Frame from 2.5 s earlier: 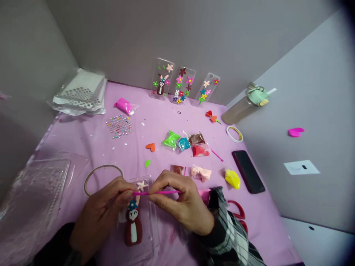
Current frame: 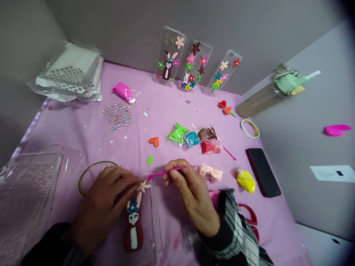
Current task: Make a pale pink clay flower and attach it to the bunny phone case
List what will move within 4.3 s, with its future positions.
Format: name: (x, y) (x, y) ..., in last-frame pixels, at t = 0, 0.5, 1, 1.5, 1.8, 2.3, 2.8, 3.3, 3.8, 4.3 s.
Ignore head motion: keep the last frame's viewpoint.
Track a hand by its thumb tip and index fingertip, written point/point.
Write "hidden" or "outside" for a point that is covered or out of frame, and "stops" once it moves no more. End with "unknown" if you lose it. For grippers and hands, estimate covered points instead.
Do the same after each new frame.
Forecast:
pink plastic sculpting tool: (167, 172) (166, 181) (157, 193) (153, 196) (144, 203) (166, 175) (154, 188) (149, 190) (148, 190) (155, 179)
left hand: (139, 186)/(144, 183) (137, 184)/(144, 184) (136, 184)/(144, 182) (136, 184)/(143, 183) (136, 185)/(144, 184) (136, 184)/(143, 184) (129, 181)/(137, 179) (131, 182)/(136, 180) stops
right hand: (173, 170)/(165, 174) (172, 180)/(163, 188) (157, 200)/(148, 200) (152, 204)/(144, 201) (142, 209)/(135, 205) (173, 173)/(164, 176) (159, 191)/(148, 195) (155, 194)/(144, 196) (152, 195)/(142, 197) (161, 177)/(154, 183)

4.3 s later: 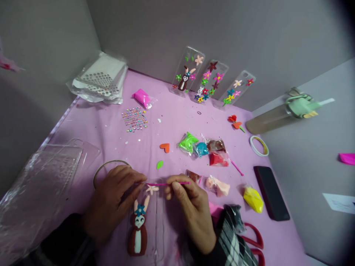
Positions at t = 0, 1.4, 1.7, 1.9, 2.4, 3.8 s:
pink plastic sculpting tool: (166, 184) (164, 194) (164, 194) (163, 193) (161, 191) (167, 196)
left hand: (143, 184)/(147, 183) (146, 185)/(148, 186) (145, 186)/(148, 186) (145, 186)/(148, 186) (144, 185)/(148, 183) (148, 188)/(149, 191)
right hand: (173, 183)/(165, 187) (169, 196)/(159, 201) (169, 196)/(159, 201) (167, 195)/(158, 198) (166, 192)/(157, 197) (172, 195)/(164, 202)

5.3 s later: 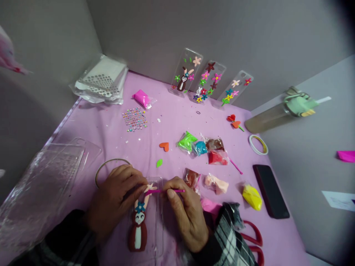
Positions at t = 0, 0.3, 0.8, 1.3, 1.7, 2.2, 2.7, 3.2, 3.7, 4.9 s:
pink plastic sculpting tool: (164, 191) (166, 191) (172, 192) (173, 189) (173, 204) (166, 207) (165, 209) (166, 207) (164, 205) (166, 211)
right hand: (170, 190)/(163, 197) (172, 189)/(163, 196) (178, 192)/(169, 198) (182, 196)/(166, 192) (179, 210)/(167, 208) (169, 216)/(158, 214) (169, 218)/(158, 216) (171, 215)/(160, 213) (166, 212)/(156, 210) (170, 219)/(158, 216)

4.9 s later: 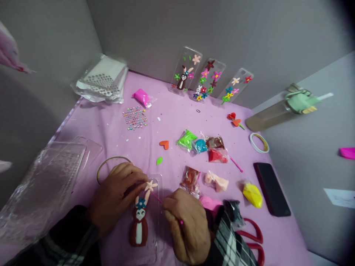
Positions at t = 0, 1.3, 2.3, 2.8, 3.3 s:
pink plastic sculpting tool: (166, 206) (176, 198) (171, 196) (171, 207) (179, 179)
left hand: (146, 183)/(149, 184) (145, 183)/(148, 184) (145, 184)/(147, 185) (147, 185)/(145, 186) (129, 174)/(137, 166)
right hand: (169, 214)/(158, 211) (184, 199)/(171, 204) (177, 195)/(168, 200) (175, 204)/(167, 206) (176, 183)/(167, 179)

